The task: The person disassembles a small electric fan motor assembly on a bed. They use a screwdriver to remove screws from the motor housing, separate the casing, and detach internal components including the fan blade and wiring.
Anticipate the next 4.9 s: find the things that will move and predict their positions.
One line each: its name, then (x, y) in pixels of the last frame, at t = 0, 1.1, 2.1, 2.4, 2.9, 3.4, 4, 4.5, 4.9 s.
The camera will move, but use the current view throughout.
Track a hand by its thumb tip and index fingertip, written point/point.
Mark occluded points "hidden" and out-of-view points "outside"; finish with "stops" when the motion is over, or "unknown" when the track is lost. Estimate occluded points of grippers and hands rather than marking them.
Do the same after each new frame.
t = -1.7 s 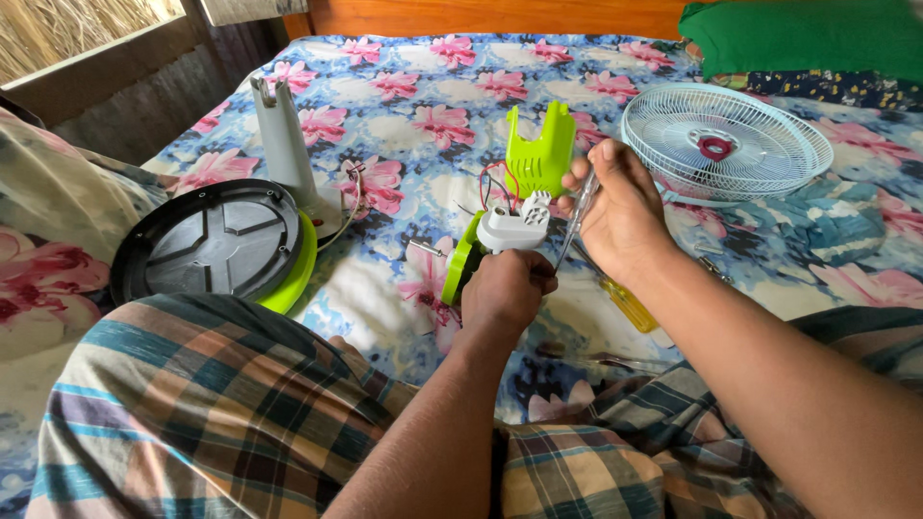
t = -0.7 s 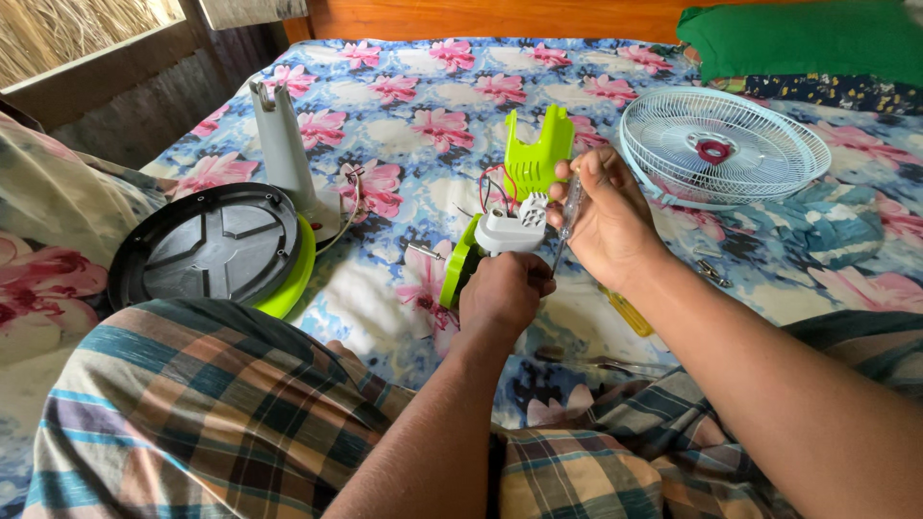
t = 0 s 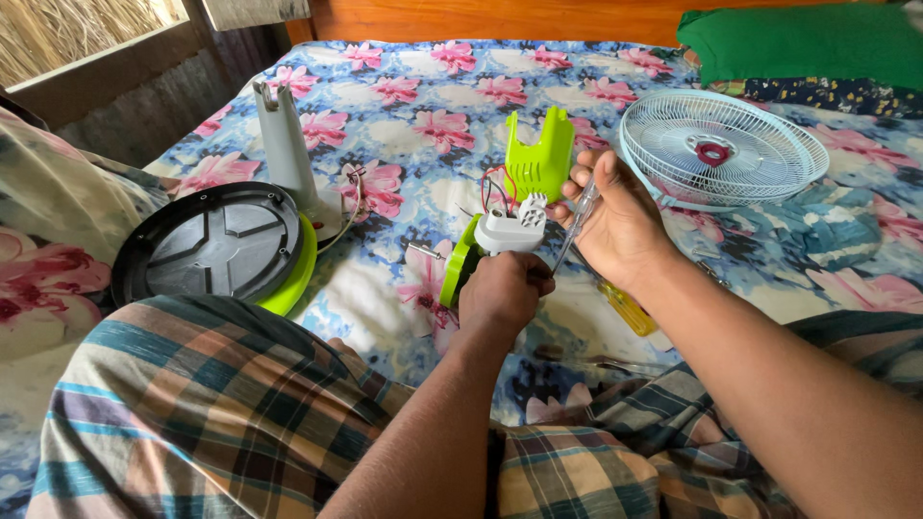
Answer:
clear-handled tester screwdriver: (578, 218) (582, 221) (579, 214) (582, 218) (583, 216) (577, 253) (570, 257) (589, 251) (613, 302)
right hand: (609, 157)/(591, 167) (627, 150)/(594, 169) (629, 150)/(593, 174) (627, 147)/(598, 172) (638, 142)/(597, 169) (549, 269)/(567, 270) (558, 275)/(561, 273) (570, 264)/(572, 257) (557, 277)/(559, 279)

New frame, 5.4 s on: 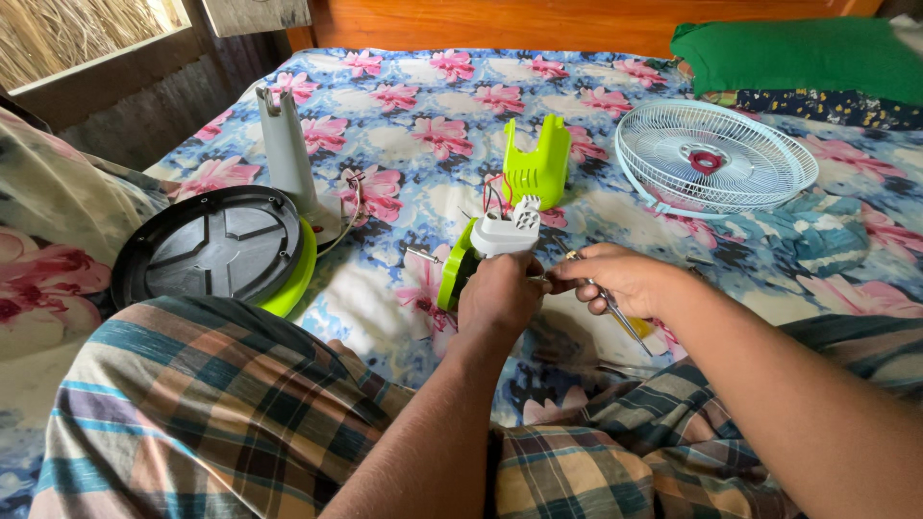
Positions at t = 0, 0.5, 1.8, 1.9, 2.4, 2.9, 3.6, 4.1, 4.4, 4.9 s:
clear-handled tester screwdriver: (609, 300) (625, 301) (603, 297) (603, 296) (604, 298) (598, 285) (598, 251) (711, 165) (796, 132) (876, 109)
white plastic fan neck joint with link arm: (506, 232) (504, 230) (518, 228) (514, 230) (509, 220) (512, 233) (545, 182) (696, 59) (815, 24) (908, 18)
black fan motor with green plate and wires: (464, 268) (465, 267) (508, 279) (501, 281) (501, 278) (496, 284) (493, 284) (515, 282) (524, 280) (523, 279)
left hand: (550, 289)/(537, 275) (523, 274)/(529, 263) (499, 252)/(505, 252) (471, 241)/(474, 234) (488, 272)/(474, 219) (484, 265)/(467, 226) (464, 274)/(465, 229) (523, 262)/(503, 216) (536, 264)/(524, 231) (529, 273)/(517, 232)
right hand: (558, 271)/(559, 274) (573, 270)/(579, 276) (551, 261)/(549, 264) (556, 254)/(557, 259) (565, 253)/(569, 257) (539, 254)/(543, 230) (563, 191)/(569, 182) (727, 67)/(720, 72) (862, 1)/(789, 30) outside/(903, 27)

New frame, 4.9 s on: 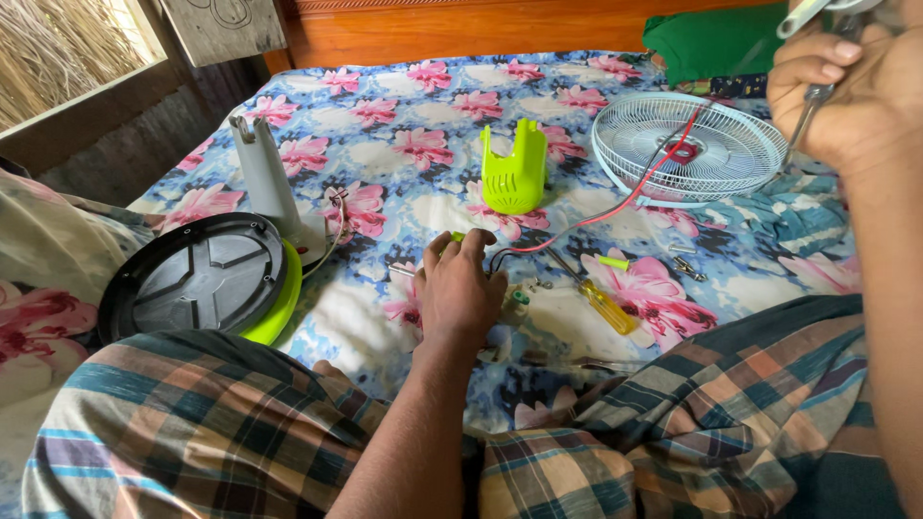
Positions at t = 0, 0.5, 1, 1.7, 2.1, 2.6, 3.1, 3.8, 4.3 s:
clear-handled tester screwdriver: (818, 95) (804, 97) (676, 221) (562, 268) (602, 176) (564, 196) (563, 197) (569, 203) (570, 208)
white plastic fan neck joint with link arm: (836, 7) (801, 11) (606, 119) (473, 203) (464, 224) stops
black fan motor with green plate and wires: (493, 288) (493, 288) (468, 309) stops
left hand: (502, 281)/(487, 241) (495, 281)/(487, 239) (535, 210)/(494, 166) (519, 200)/(475, 185) (489, 225)/(472, 202) (486, 220)/(469, 208) (486, 221)/(469, 206) (485, 228)/(476, 206) (486, 231)/(476, 212)
right hand: outside/(833, 16) outside/(828, 30) (637, 93)/(622, 128) (547, 192)/(536, 205) (630, 161)/(636, 159) (600, 184)/(593, 175) (599, 186)/(591, 178) (595, 194)/(591, 190) (591, 200)/(584, 197)

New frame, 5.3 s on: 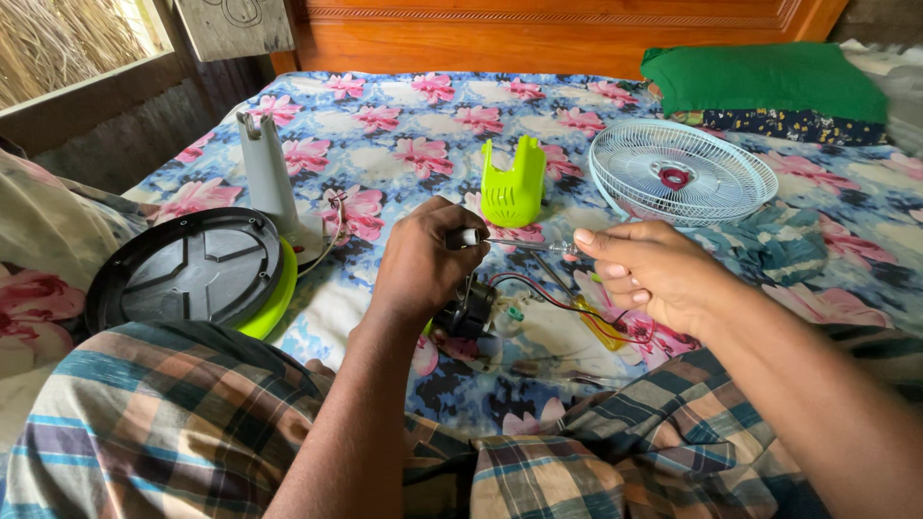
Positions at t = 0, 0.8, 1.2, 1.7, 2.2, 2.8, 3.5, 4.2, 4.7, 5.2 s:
clear-handled tester screwdriver: (565, 248) (548, 220) (561, 227) (569, 260) (571, 245) (575, 244) (566, 253) (570, 245) (567, 245) (583, 243)
white plastic fan neck joint with link arm: (466, 238) (507, 247) (519, 271) (521, 291) (525, 289) (524, 286) (518, 275) (520, 280) (519, 279) (501, 257)
left hand: (484, 247)/(481, 231) (509, 225)/(507, 215) (513, 234)/(514, 230) (515, 242)/(525, 248) (517, 245)/(529, 255) (519, 242)/(537, 260) (505, 233)/(533, 256) (505, 229)/(534, 251) (503, 230)/(534, 251) (479, 213)/(511, 209)
right hand: (583, 239)/(593, 258) (537, 239)/(536, 247) (555, 236)/(557, 244) (558, 248)/(588, 260) (559, 252)/(575, 260) (563, 256)/(554, 259) (566, 267)/(566, 269) (566, 262)/(560, 261) (566, 261)/(562, 263) (571, 239)/(558, 248)

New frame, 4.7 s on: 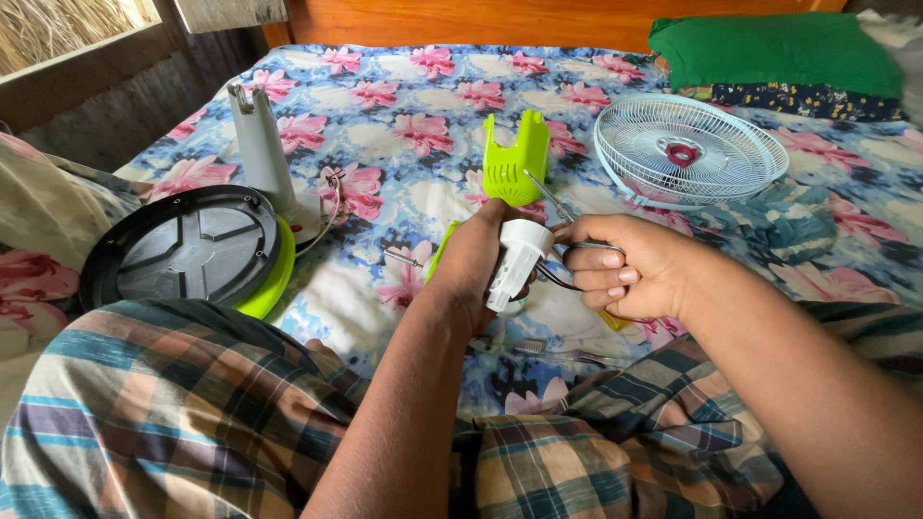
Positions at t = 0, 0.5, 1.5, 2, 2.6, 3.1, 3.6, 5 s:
clear-handled tester screwdriver: (571, 219) (588, 218) (585, 197) (577, 226) hidden hidden (581, 226) (616, 153)
white plastic fan neck joint with link arm: (521, 255) (500, 235) (522, 217) (532, 211) (590, 214) (576, 214) stops
left hand: (505, 204)/(537, 226) (480, 186)/(513, 181) (501, 210)/(501, 173) (501, 210)/(512, 167) (378, 214)/(384, 214) (401, 250)/(409, 255) (421, 255)/(429, 257) (566, 170)/(567, 182)
right hand: (569, 236)/(566, 238) (575, 214)/(562, 223) (574, 212)/(563, 205) (567, 211)/(571, 222) (606, 215)/(610, 217) (593, 212)/(598, 217) (553, 229)/(559, 236) (583, 176)/(580, 166)

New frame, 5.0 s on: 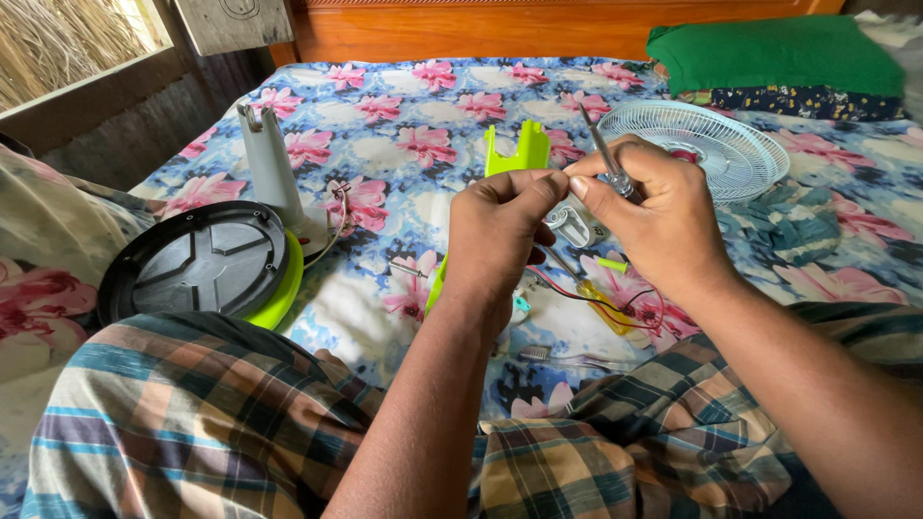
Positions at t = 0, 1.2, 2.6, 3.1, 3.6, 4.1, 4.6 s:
clear-handled tester screwdriver: (609, 161) (551, 235) (589, 242) (571, 279) (579, 310) (561, 221) (567, 215)
black fan motor with green plate and wires: (461, 293) (461, 293) (461, 293) (461, 293) (495, 280) (479, 239) (456, 236)
left hand: (560, 179)/(562, 190) (540, 265)/(530, 257) (382, 226)/(391, 228) (396, 245)/(408, 261) (434, 244)/(441, 268) (437, 220)/(440, 240) (405, 236)/(444, 230)
right hand: (578, 185)/(574, 175) (559, 261)/(566, 258) (561, 247)/(559, 252) (544, 276)/(546, 293) (526, 276)/(529, 284) (525, 233)/(526, 212) (538, 221)/(528, 220)

